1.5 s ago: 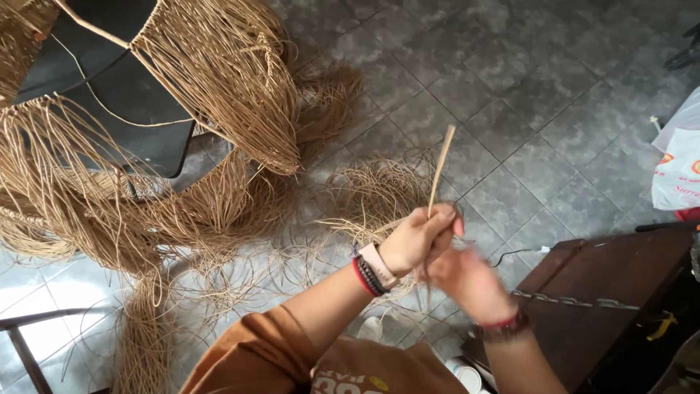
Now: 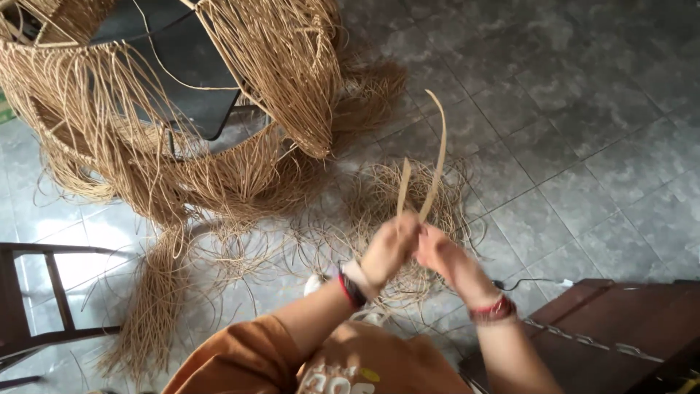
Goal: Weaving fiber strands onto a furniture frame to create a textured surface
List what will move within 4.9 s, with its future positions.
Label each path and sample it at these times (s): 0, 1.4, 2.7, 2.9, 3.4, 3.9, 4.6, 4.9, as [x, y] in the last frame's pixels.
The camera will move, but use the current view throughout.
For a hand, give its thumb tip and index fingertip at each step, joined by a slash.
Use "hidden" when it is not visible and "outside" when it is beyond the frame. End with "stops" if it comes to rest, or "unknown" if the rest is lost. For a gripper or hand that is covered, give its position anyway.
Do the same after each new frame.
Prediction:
long tan fiber strand: [428, 205] [396, 199] [338, 213] [280, 179] [207, 164] [164, 123] [188, 87] [177, 69]
left hand: [411, 219]/[422, 241] [389, 210]/[412, 210] [313, 223]/[314, 213] [197, 204]/[203, 197] [132, 214]/[142, 208] [130, 172]/[137, 175] [195, 102]/[155, 70] [150, 96]/[152, 93]
right hand: [441, 248]/[427, 256] [425, 251]/[423, 264] [365, 219]/[353, 216] [368, 178]/[366, 186] [277, 142]/[277, 149] [200, 86]/[210, 95] [193, 69]/[200, 79] [201, 44]/[211, 53]

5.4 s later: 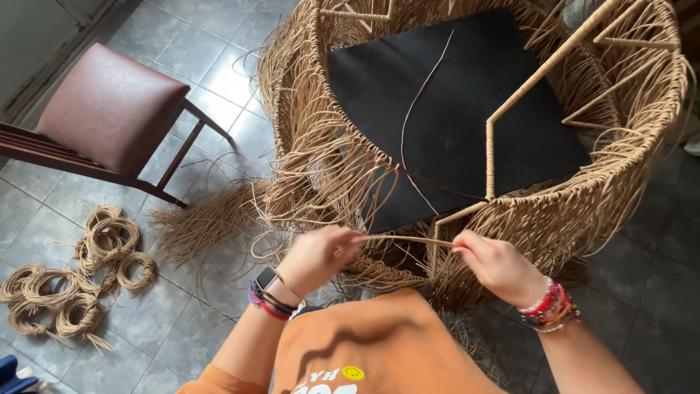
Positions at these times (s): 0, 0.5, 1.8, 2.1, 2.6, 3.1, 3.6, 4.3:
long tan fiber strand: [407, 239] [430, 142] [443, 210] [427, 213] [420, 217] [422, 217] [419, 220] [412, 216]
left hand: [357, 251]/[360, 238] [416, 222]/[426, 192] [432, 257]/[437, 244] [421, 257]/[429, 247] [389, 243]/[393, 243] [404, 235]/[402, 233] [410, 303]/[408, 298] [402, 277]/[399, 276]
right hand: [459, 248]/[455, 251] [461, 165]/[457, 158] [449, 228]/[438, 232] [439, 219]/[432, 221] [422, 223]/[417, 225] [429, 224]/[426, 240] [435, 218]/[430, 227] [421, 222]/[413, 220]

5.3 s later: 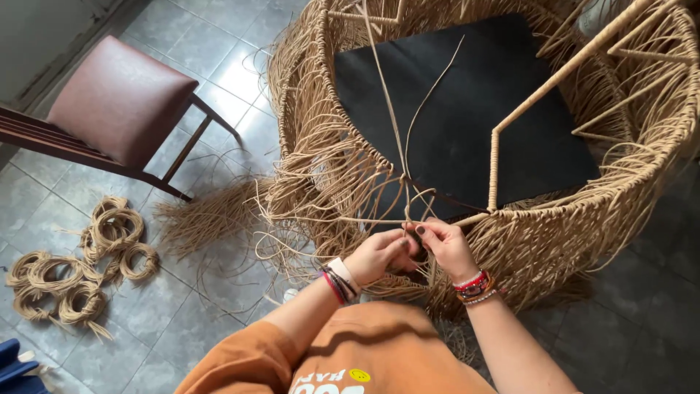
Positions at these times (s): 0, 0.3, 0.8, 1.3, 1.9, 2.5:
long tan fiber strand: [408, 217] [407, 217] [406, 213] [405, 208] [415, 204] [404, 211]
left hand: [413, 266]/[413, 277] [402, 258]/[404, 255] [385, 269]/[387, 270] [375, 202]/[393, 210] [379, 108]/[378, 134] [375, 225]/[384, 247]
right hand: [416, 228]/[406, 226] [415, 228]/[404, 227] [414, 222]/[401, 219] [408, 227]/[397, 229] [421, 248]/[412, 254] [416, 247]/[418, 246]

